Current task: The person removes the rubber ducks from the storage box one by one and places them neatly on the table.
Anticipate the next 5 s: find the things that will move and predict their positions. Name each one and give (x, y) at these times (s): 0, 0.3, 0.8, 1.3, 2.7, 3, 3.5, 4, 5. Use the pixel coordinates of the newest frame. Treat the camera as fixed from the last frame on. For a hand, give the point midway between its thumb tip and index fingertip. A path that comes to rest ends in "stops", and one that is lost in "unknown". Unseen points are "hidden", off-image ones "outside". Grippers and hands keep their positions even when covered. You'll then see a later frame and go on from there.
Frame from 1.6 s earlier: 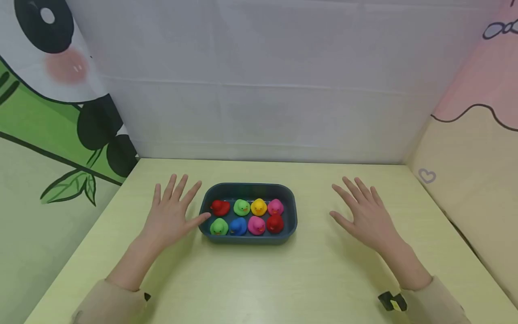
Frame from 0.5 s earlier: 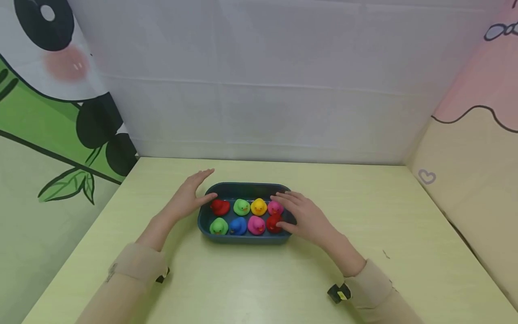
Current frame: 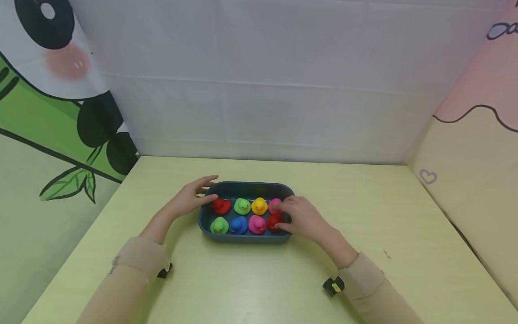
red rubber duck: (274, 222) (274, 222) (274, 222) (273, 221) (308, 191) (312, 185) (312, 181) stops
right hand: (267, 219) (266, 221) (265, 223) (265, 219) (302, 188) (306, 182) (306, 180) (307, 178) (310, 175)

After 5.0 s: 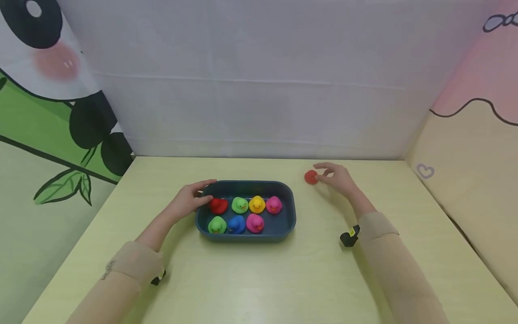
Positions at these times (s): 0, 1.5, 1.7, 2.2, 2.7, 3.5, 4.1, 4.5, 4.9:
pink rubber duck: (274, 205) (274, 205) (274, 205) (274, 205) (273, 205) (274, 206) (278, 202) (281, 200) (287, 192)
right hand: (308, 172) (281, 190) (276, 194) (267, 198) (266, 201) (266, 203) (270, 199) (275, 195) (281, 188)

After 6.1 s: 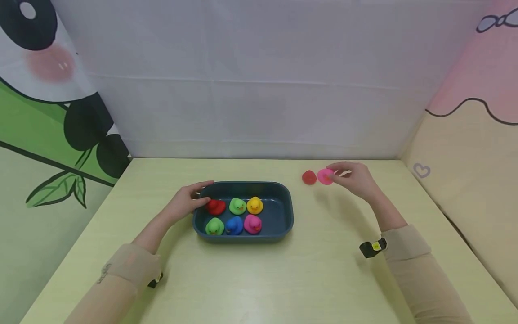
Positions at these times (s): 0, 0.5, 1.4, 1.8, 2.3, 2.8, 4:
right hand: (319, 173) (322, 175) (320, 175) (320, 175) (320, 174) (317, 175) (285, 190)

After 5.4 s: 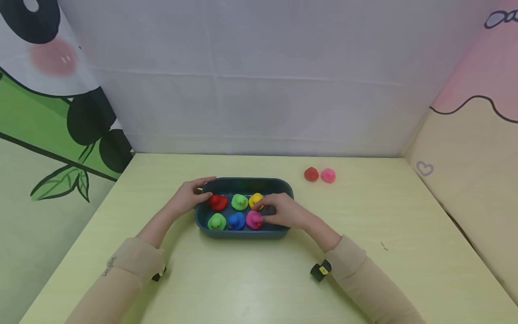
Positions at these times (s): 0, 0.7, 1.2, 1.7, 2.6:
pink rubber duck: (254, 220) (254, 219) (254, 220) (257, 218) (277, 201)
right hand: (250, 215) (248, 218) (248, 218) (250, 216) (270, 200)

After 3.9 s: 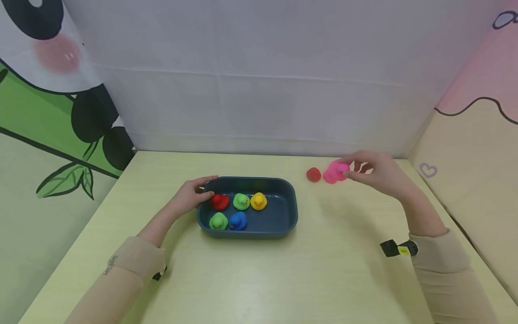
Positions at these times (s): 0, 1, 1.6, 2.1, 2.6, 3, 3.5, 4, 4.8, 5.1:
pink rubber duck: (339, 170) (353, 172) (352, 175) stops
right hand: (335, 170) (349, 171) (346, 173) (344, 175) (344, 173) (342, 169) (333, 167) (319, 168) (289, 181) (277, 187)

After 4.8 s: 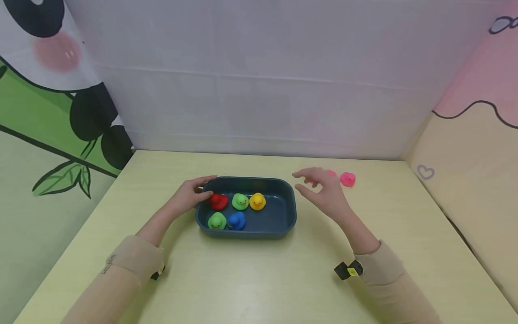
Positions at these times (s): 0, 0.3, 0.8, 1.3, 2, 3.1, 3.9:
yellow rubber duck: (257, 202) (257, 202) (257, 202) (257, 202) (257, 202) (261, 197) (278, 194)
right hand: (288, 181) (276, 187) (260, 194) (254, 195) (251, 198) (254, 195) (273, 193)

